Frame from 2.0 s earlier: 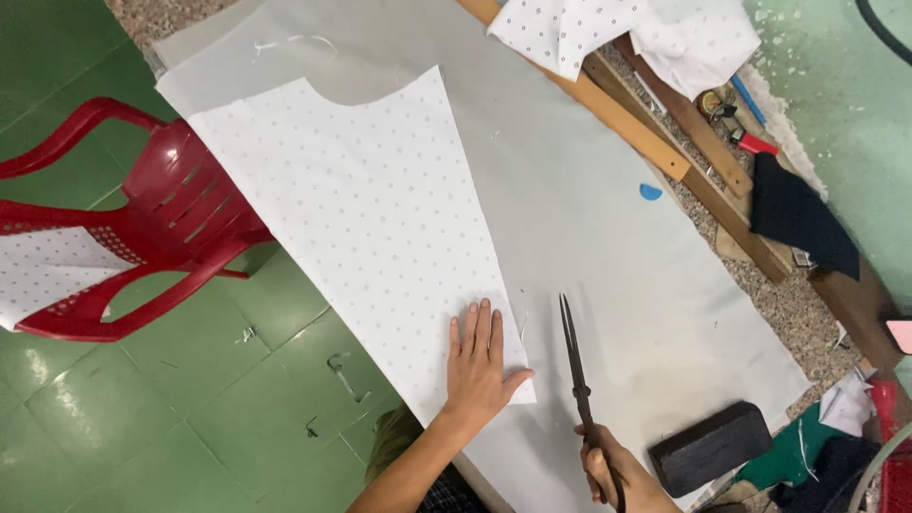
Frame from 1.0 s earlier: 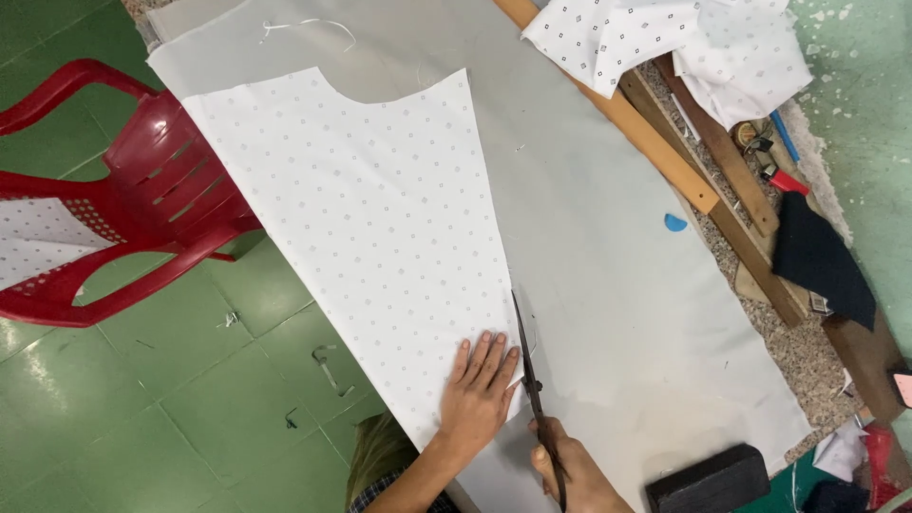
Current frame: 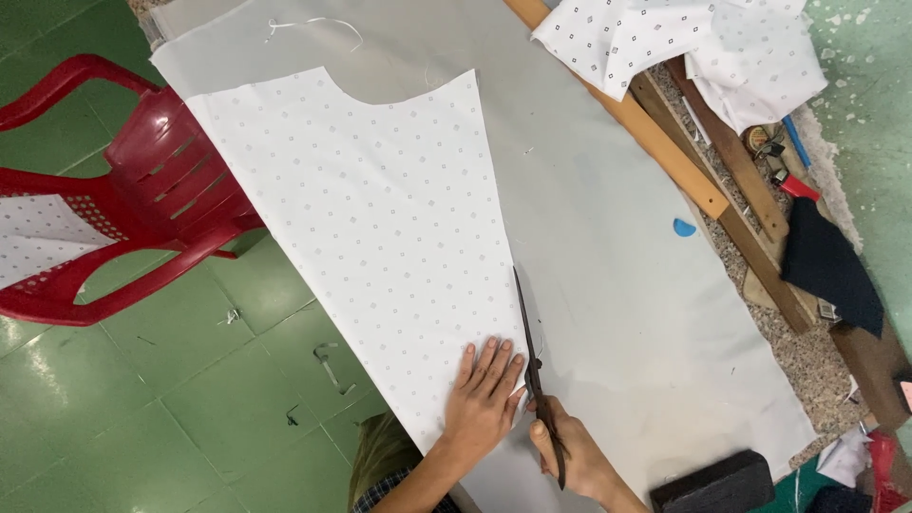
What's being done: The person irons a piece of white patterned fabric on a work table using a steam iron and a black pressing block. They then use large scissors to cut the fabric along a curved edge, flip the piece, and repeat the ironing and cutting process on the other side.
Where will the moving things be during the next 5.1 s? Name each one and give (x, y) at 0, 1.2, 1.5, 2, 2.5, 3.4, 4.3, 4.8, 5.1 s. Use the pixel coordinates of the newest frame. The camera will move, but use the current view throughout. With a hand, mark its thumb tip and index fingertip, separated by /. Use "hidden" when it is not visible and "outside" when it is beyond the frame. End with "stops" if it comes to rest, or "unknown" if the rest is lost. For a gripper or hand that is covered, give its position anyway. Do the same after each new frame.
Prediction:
white patterned fabric panel: (392, 239) (392, 239) (392, 239) (392, 239) (388, 275) (376, 261) stops
large black scissors: (534, 365) (533, 336) (523, 309) (551, 320) (567, 419) (503, 405) (500, 347) (495, 337) (493, 314)
left hand: (525, 385)/(522, 353) (521, 388)/(520, 356) (519, 391)/(518, 358) (532, 410)/(512, 354) (498, 428)/(469, 363) (488, 397)/(489, 370) (481, 406)/(484, 376) (477, 407)/(482, 375) (474, 411)/(481, 377)
right hand: (534, 420)/(523, 413) (539, 390)/(522, 385) (520, 362)/(515, 364) (554, 371)/(533, 363) (579, 492)/(554, 460) (502, 461)/(488, 455) (496, 401)/(489, 406) (488, 392)/(485, 406) (485, 363)/(478, 370)

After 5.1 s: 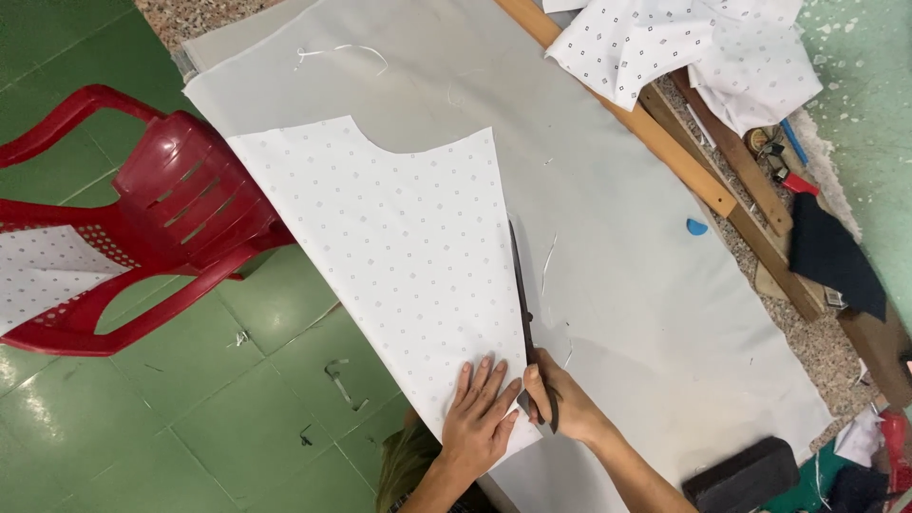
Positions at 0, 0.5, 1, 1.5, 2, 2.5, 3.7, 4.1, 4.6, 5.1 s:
large black scissors: (526, 316) (524, 311) (526, 321) (528, 326) (522, 305) (520, 288) (520, 262) (516, 250) (512, 238) (509, 238)
right hand: (525, 364)/(513, 373) (524, 360)/(514, 372) (523, 372)/(512, 362) (530, 376)/(525, 393) (513, 349)/(511, 364) (518, 330)/(515, 353) (519, 303)/(516, 327) (508, 289)/(513, 315) (507, 273)/(511, 304) (508, 273)/(517, 304)

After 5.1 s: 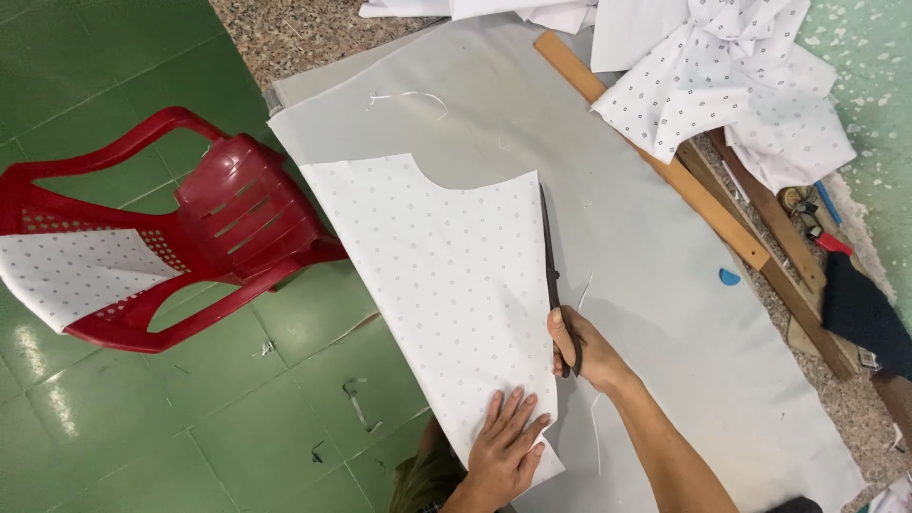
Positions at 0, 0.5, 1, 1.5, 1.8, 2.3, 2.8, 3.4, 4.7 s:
white patterned fabric panel: (456, 304) (456, 304) (456, 304) (456, 304) (457, 308) (465, 294) (530, 403) (642, 443) (514, 330)
large black scissors: (551, 275) (606, 280) (717, 415) (738, 416) (736, 405) stops
left hand: (541, 446)/(548, 414) (555, 453)/(542, 409) (559, 454)/(544, 414) (526, 407)/(523, 367) (409, 220)/(394, 174) (408, 191)/(385, 163) (504, 341)/(502, 332) (617, 249)/(635, 235) (345, 215)/(351, 214)
right hand: (548, 308)/(553, 338) (586, 324)/(587, 325) (674, 445)/(698, 436) (691, 452)/(722, 417) (623, 382)/(662, 369) outside (548, 445)/(628, 396) outside outside/(533, 498)

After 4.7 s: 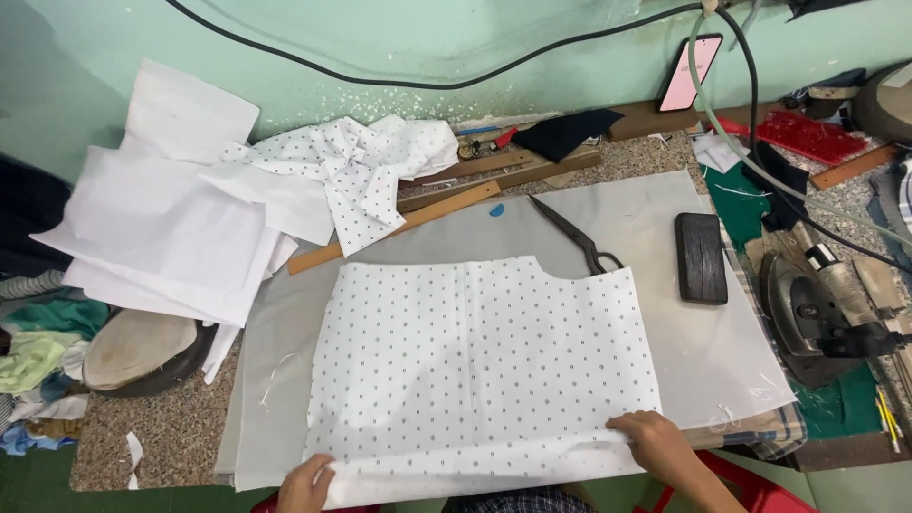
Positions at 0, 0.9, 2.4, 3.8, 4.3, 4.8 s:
white patterned fabric panel: (477, 373) (486, 366) (438, 365) stops
left hand: (332, 467)/(336, 460) (327, 396)/(286, 402) (595, 445)/(568, 403) (350, 354)/(327, 334) (523, 368)/(508, 363) (553, 361)/(538, 358)
right hand: (635, 434)/(609, 423) (609, 434)/(615, 398) (598, 316)/(601, 284) (586, 434)/(599, 407) (665, 303)/(668, 283) (613, 295)/(605, 277)

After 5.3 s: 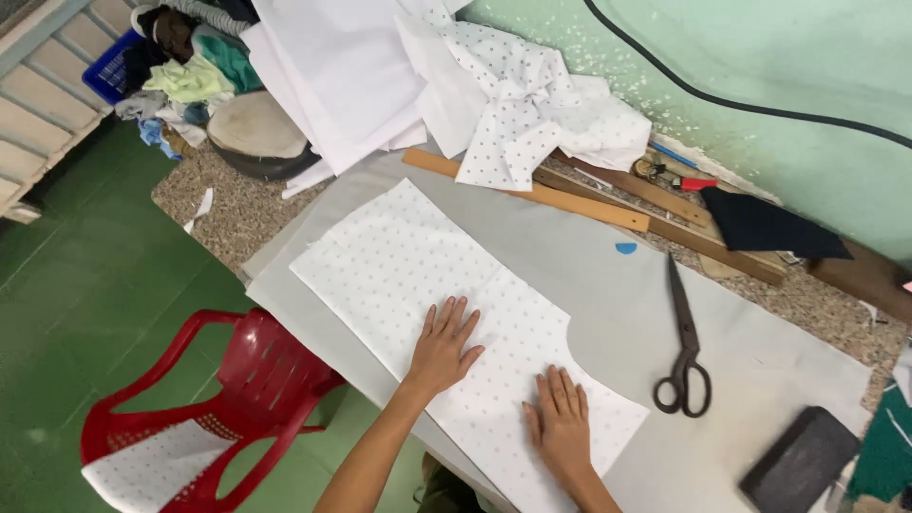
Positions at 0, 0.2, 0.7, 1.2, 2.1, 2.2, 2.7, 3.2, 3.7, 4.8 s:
steam iron: outside outside outside outside outside outside (396, 275) (392, 198) (496, 283) (601, 453)
left hand: (482, 346)/(478, 312) (425, 269)/(419, 241) (508, 358)/(511, 318) outside/(698, 478) (555, 417)/(555, 370) (508, 366)/(507, 323) (363, 258)/(355, 227) (365, 263)/(350, 229) (430, 242)/(429, 209) (428, 239)/(428, 204)
right hand: (526, 406)/(539, 376) (523, 401)/(537, 373) (556, 424)/(572, 405) outside outside outside (375, 269)/(405, 266) (374, 175)/(397, 187) (493, 252)/(508, 280) (619, 422)/(630, 460)

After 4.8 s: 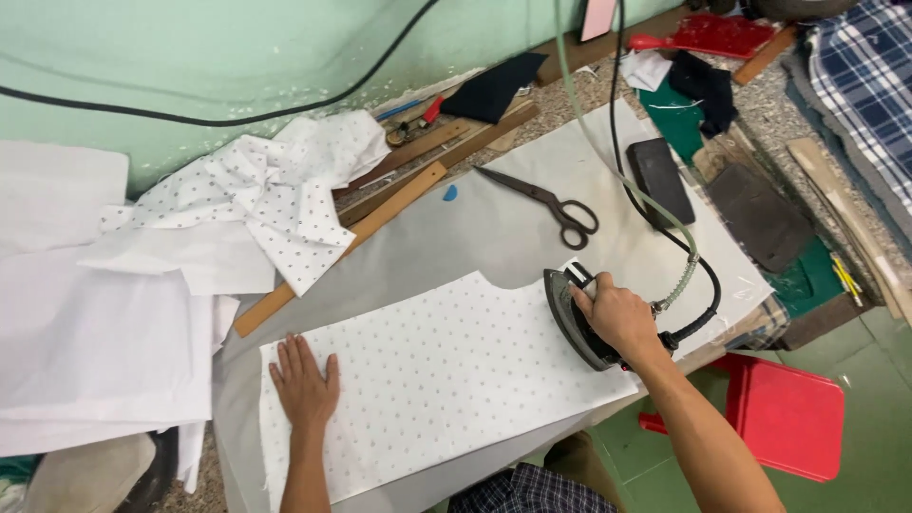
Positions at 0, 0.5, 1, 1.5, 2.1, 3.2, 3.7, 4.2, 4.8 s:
large black scissors: (549, 200) (549, 200) (549, 200) (549, 200) (538, 195) (644, 226) (624, 237) (619, 239) (606, 248)
steam iron: (587, 316) (790, 240) (762, 190) (745, 173) hidden hidden hidden hidden hidden
black pressing block: (660, 182) (660, 182) (660, 182) (637, 148) (635, 138) stops
left hand: (331, 356)/(296, 337) (471, 329)/(427, 318) (555, 354)/(511, 348) (547, 351)/(507, 357) (568, 357)/(551, 365) (623, 331)/(609, 344) stops
right hand: (571, 289)/(601, 296) (784, 215)/(804, 216) (778, 230)/(781, 186) (631, 205)/(626, 173) (576, 221)/(549, 196) (682, 206)/(676, 225) (666, 226)/(653, 233) (665, 233)/(654, 233) (646, 237)/(640, 243)

